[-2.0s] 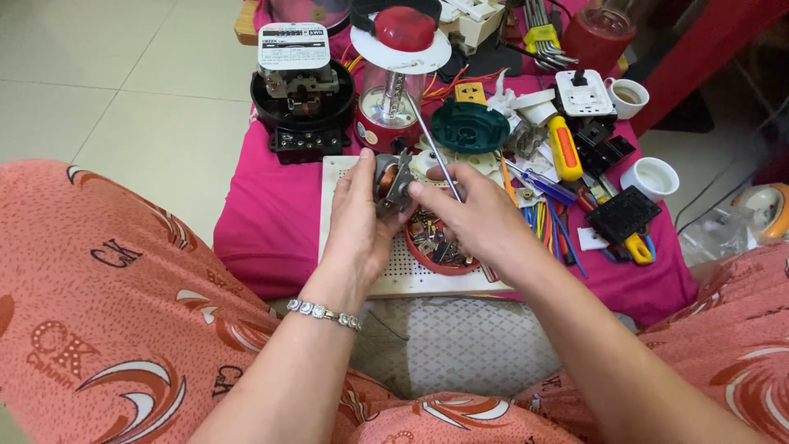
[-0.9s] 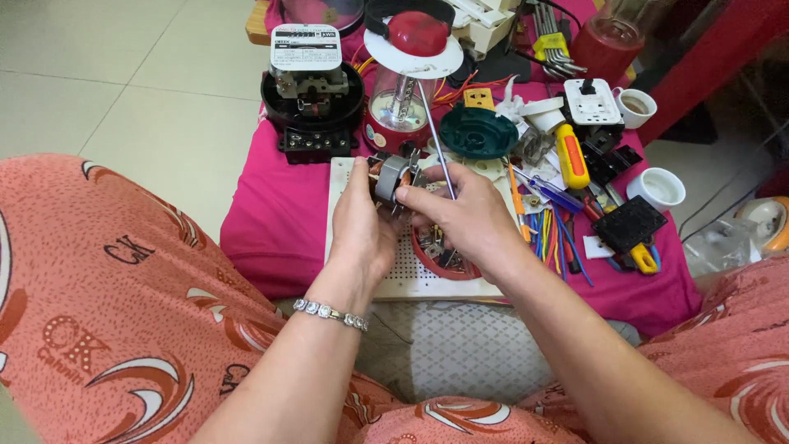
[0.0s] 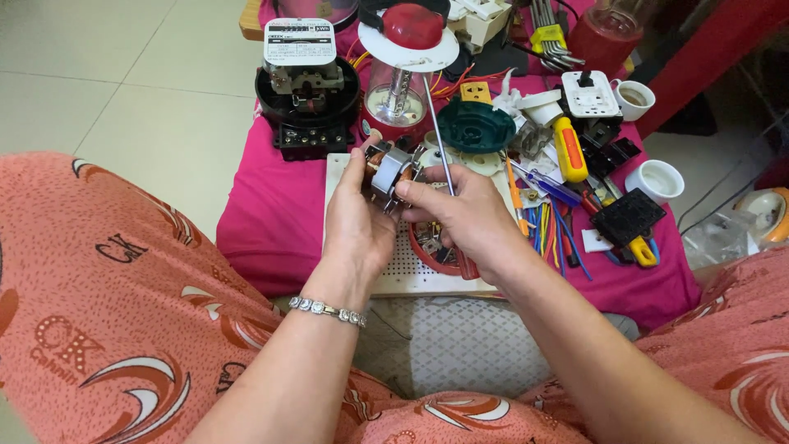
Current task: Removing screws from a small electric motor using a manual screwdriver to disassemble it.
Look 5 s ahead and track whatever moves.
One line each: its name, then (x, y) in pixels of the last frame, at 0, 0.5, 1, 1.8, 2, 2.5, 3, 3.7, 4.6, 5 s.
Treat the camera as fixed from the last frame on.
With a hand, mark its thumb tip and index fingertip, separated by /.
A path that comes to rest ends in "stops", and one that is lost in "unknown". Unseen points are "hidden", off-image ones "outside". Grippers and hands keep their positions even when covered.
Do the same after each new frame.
small electric motor: (391, 173) (393, 177) (387, 177) (375, 176) (363, 175) (359, 168) (351, 168) (348, 167) (343, 169) (341, 169)
long red-handled screwdriver: (446, 174) (440, 175) (431, 173) (428, 171) (431, 172) (447, 182) (451, 210) (450, 214) stops
left hand: (353, 143)/(374, 131) (376, 137)/(368, 148) (366, 145)/(353, 164) (332, 142)/(363, 162) (319, 138)/(352, 165) (321, 133)/(340, 161) (317, 133)/(332, 161) (308, 132)/(326, 160) (315, 135)/(320, 162) (310, 136)/(317, 164)
right hand: (401, 184)/(424, 180) (398, 188)/(419, 183) (398, 189)/(411, 191) (390, 191)/(404, 197) (402, 197)/(408, 188) (454, 224)/(453, 180) (476, 253)/(462, 213) (483, 258)/(461, 222) (482, 267)/(461, 231) (483, 264)/(463, 230)

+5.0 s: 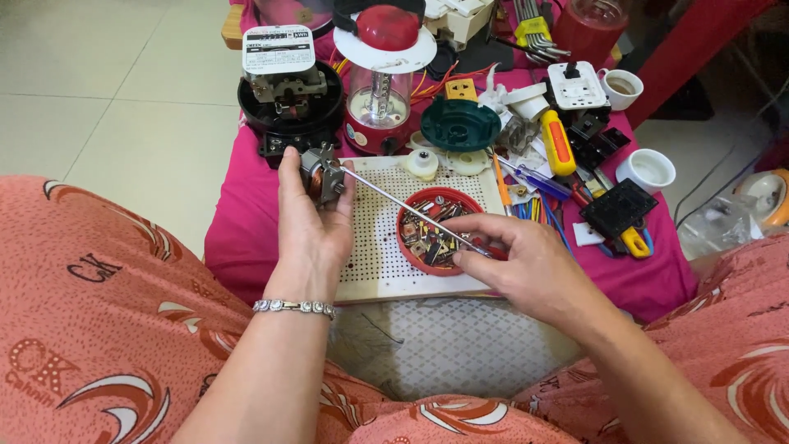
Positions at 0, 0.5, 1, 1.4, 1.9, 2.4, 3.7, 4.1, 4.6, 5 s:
long red-handled screwdriver: (432, 222) (431, 220) (430, 222) (431, 224) (427, 224) (427, 222) (420, 221) (423, 228) (415, 228) (417, 230)
left hand: (289, 146)/(300, 173) (287, 142)/(309, 169) (288, 142)/(308, 170) (289, 142)/(303, 169) (285, 142)/(300, 171) (276, 155)/(301, 174) (283, 150)/(310, 170) (283, 141)/(309, 165) (294, 140)/(297, 158) (297, 146)/(297, 156)
right hand: (467, 266)/(445, 233) (465, 268)/(445, 233) (464, 268)/(444, 233) (462, 268)/(443, 233) (457, 263)/(440, 232) (461, 257)/(442, 229) (462, 254)/(442, 225) (450, 257)/(434, 231) (449, 247)/(432, 241) (442, 268)/(441, 241)

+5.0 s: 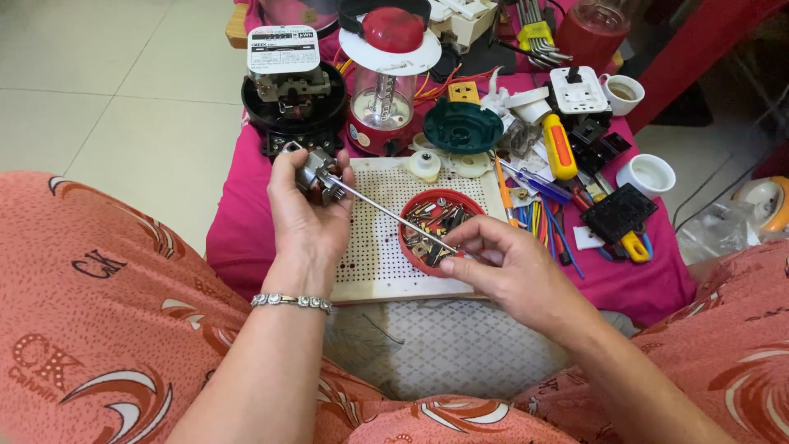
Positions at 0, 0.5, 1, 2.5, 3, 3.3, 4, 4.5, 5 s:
right hand: (444, 269)/(443, 242) (444, 262)/(436, 249) (460, 252)/(441, 253) (455, 246)/(434, 247) (449, 259)/(436, 243) (452, 252)/(435, 240) stops

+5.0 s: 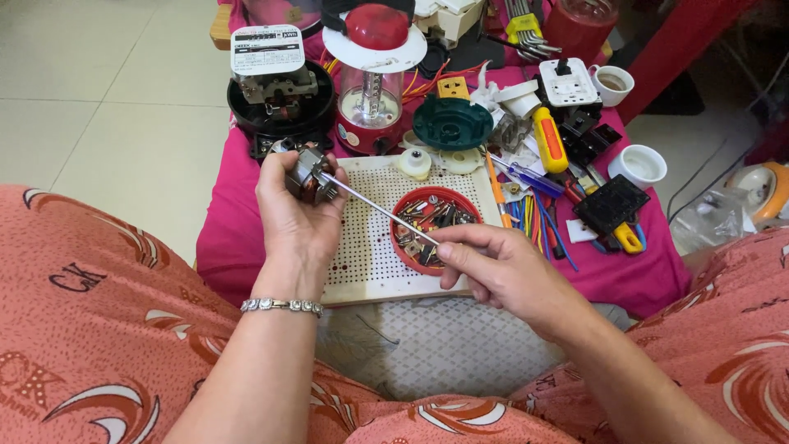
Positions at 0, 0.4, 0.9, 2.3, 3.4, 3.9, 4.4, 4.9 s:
long red-handled screwdriver: (414, 229) (418, 241) (416, 241) (410, 245) (412, 248) (412, 243) stops
left hand: (294, 150)/(300, 153) (296, 149)/(298, 148) (294, 148)/(279, 151) (293, 149)/(274, 147) (294, 152)/(291, 146) stops
right hand: (446, 249)/(430, 239) (447, 248)/(424, 245) (435, 264)/(432, 247) (437, 244)/(418, 247) (428, 274)/(421, 262) (430, 270)/(426, 256) (432, 269)/(427, 257) (429, 265)/(421, 254)

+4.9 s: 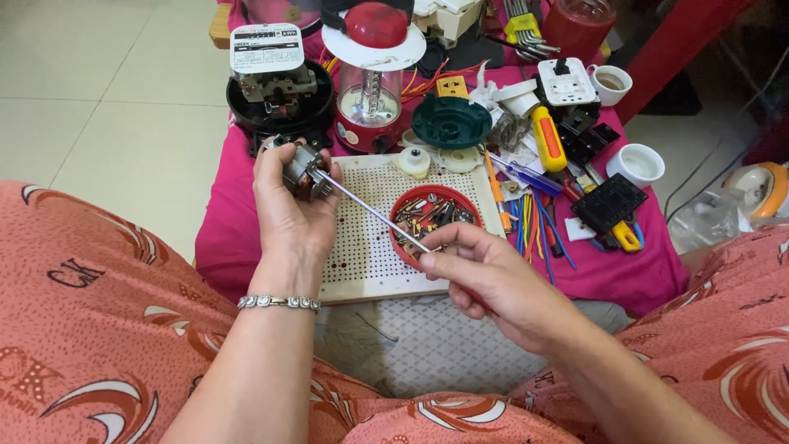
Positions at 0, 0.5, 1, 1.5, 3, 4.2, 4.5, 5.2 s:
small electric motor: (304, 169) (298, 165) (297, 165) (305, 165) (357, 171) (364, 184) (352, 181) (315, 185)
long red-handled screwdriver: (409, 238) (407, 242) (406, 240) (417, 210) (383, 166) (369, 162) (359, 152) (406, 231)
left hand: (289, 148)/(289, 140) (276, 146)/(271, 130) (268, 145)/(292, 136) (266, 149)/(308, 140) (316, 134)/(336, 132) (328, 153)/(333, 158) (319, 157)/(333, 156) (287, 145)/(295, 164)
right hand: (429, 262)/(421, 251) (439, 244)/(410, 257) (433, 252)/(423, 260) (422, 247)/(416, 251) (366, 180)/(372, 181) (362, 211)/(380, 179) (359, 212)/(375, 156) (438, 275)/(429, 240)

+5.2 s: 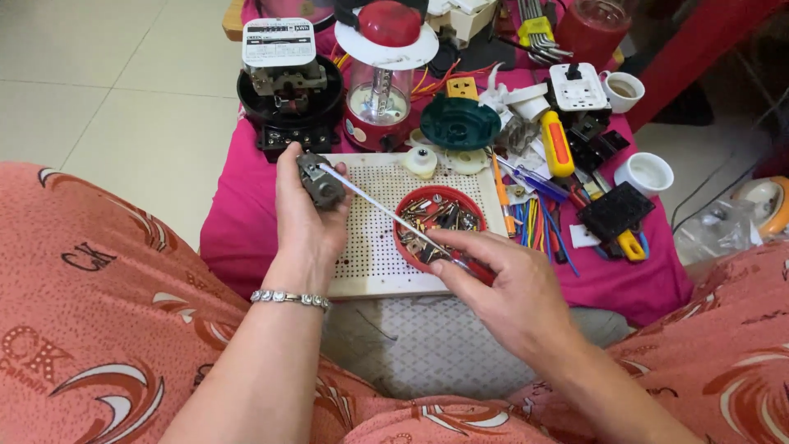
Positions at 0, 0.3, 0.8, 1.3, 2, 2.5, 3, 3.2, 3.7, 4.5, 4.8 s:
long red-handled screwdriver: (411, 228) (415, 233) (412, 231) (416, 241) (417, 241) (418, 239) (411, 247) stops
left hand: (294, 140)/(300, 158) (303, 139)/(299, 158) (310, 139)/(301, 154) (301, 148)/(315, 144) (292, 151)/(320, 151) (293, 146)/(311, 141) (260, 138)/(293, 130) (259, 135)/(293, 127) (311, 145)/(300, 132) (304, 152)/(297, 133) (303, 154)/(294, 133)
right hand: (441, 272)/(432, 237) (444, 271)/(433, 240) (440, 268)/(430, 237) (456, 258)/(430, 254) (449, 269)/(434, 257) (457, 257)/(433, 262) (448, 264)/(428, 278) (439, 285)/(434, 276) (445, 281)/(440, 269) (455, 265)/(438, 271) (441, 283)/(435, 271)

